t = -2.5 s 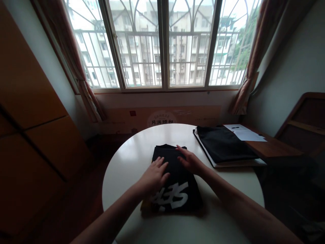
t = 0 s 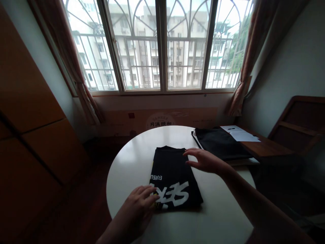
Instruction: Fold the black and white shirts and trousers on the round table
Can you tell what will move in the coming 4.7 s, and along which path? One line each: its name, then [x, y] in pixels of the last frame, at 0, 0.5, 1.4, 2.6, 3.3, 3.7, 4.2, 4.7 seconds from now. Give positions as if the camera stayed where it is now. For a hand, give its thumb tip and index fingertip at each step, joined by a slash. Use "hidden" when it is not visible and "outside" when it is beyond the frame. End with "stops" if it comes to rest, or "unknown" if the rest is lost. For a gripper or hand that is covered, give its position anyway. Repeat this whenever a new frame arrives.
black T-shirt with white and yellow print: [172, 176] [172, 176] [170, 166] [223, 110] [221, 142] [219, 144] stops
left hand: [151, 211]/[164, 201] [145, 207]/[156, 204] [154, 183]/[156, 171] [210, 106]/[211, 106] [214, 164]/[221, 158] [178, 152]/[179, 148] [161, 153]/[166, 151] [163, 157]/[163, 156]
right hand: [187, 165]/[182, 158] [177, 228]/[168, 199] [191, 181]/[189, 177] [244, 105]/[244, 104] [252, 155]/[240, 152] [211, 154]/[204, 150] [176, 159]/[174, 151] [176, 159]/[172, 156]

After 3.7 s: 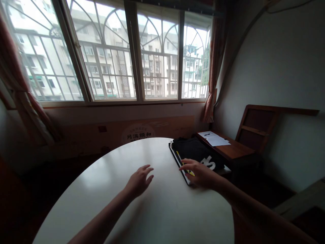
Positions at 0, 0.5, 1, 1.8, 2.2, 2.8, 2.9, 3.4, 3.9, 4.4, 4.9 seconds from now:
left hand: [151, 176]/[154, 170] [130, 181]/[137, 176] [131, 187]/[131, 186] [144, 185]/[150, 178] [153, 198]/[161, 183] [156, 207]/[155, 176] [156, 208]/[154, 176] [156, 215]/[165, 199] [157, 220]/[162, 224] [160, 223]/[168, 218] [161, 230]/[170, 213]
right hand: [187, 175]/[179, 171] [150, 185]/[148, 174] [149, 186]/[145, 181] [151, 176]/[148, 175] [144, 177]/[140, 175] [142, 192]/[138, 190] [142, 192]/[138, 191] [141, 192]/[135, 192] [143, 192]/[137, 187] [156, 176]/[157, 194] [151, 181]/[156, 195]

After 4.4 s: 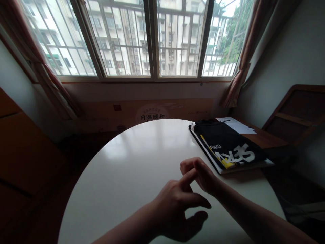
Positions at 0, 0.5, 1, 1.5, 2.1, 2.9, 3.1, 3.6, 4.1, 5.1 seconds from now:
left hand: [202, 217]/[211, 212] [206, 228]/[215, 208] [194, 198]/[207, 187] [190, 206]/[212, 177] [191, 208]/[215, 181] [199, 225]/[210, 191] [198, 216]/[209, 186] [188, 170]/[189, 167] [190, 174]/[193, 172] [164, 176]/[163, 168]
right hand: [194, 160]/[192, 181] [185, 166]/[191, 182] [195, 151]/[183, 171] [181, 199]/[168, 169] [184, 195]/[171, 176] [187, 169]/[192, 186] [187, 167]/[192, 185] [176, 169]/[185, 187] [177, 172]/[178, 187] [183, 151]/[182, 160]

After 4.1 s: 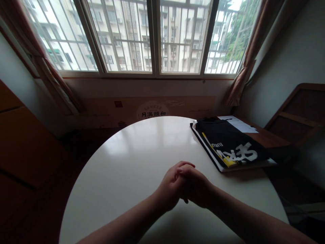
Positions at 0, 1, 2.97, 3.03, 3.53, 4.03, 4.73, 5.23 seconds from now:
left hand: [192, 171]/[194, 169] [165, 172]/[164, 164] outside/[227, 230] outside/[228, 237] outside/[230, 231] outside [172, 158]/[164, 173] [197, 205]/[170, 197]
right hand: [178, 169]/[179, 184] [184, 148]/[183, 157] [198, 175]/[196, 190] [199, 175]/[198, 193] [210, 163]/[194, 180] [181, 191]/[171, 190] [199, 152]/[191, 176] outside/[170, 234]

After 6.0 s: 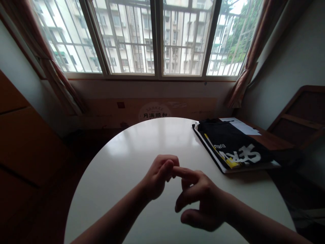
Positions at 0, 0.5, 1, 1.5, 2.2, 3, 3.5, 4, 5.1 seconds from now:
left hand: [176, 164]/[174, 181] [179, 159]/[179, 184] [206, 206]/[180, 196] [205, 200]/[211, 184] [178, 173]/[178, 188] [188, 170]/[176, 185] [191, 170]/[178, 184] [195, 168]/[177, 181] [202, 182]/[179, 190]
right hand: [183, 228]/[178, 219] outside/[174, 224] outside/[173, 235] outside/[176, 239] [177, 217]/[165, 183] [172, 216]/[159, 167] [178, 205]/[158, 182] [175, 194]/[161, 172] [177, 216]/[158, 173]

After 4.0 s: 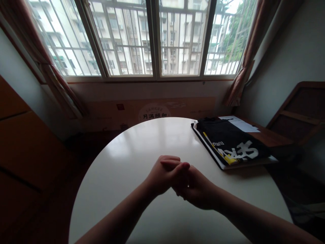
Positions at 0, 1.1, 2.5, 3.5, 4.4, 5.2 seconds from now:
left hand: [192, 164]/[175, 177] [198, 177]/[177, 185] [187, 158]/[190, 175] [172, 153]/[170, 156] [204, 201]/[203, 181] [199, 181]/[200, 179]
right hand: [174, 189]/[160, 169] [176, 209]/[157, 170] [176, 165]/[168, 154] [193, 167]/[191, 160] [191, 161]/[176, 167] [188, 169]/[177, 175]

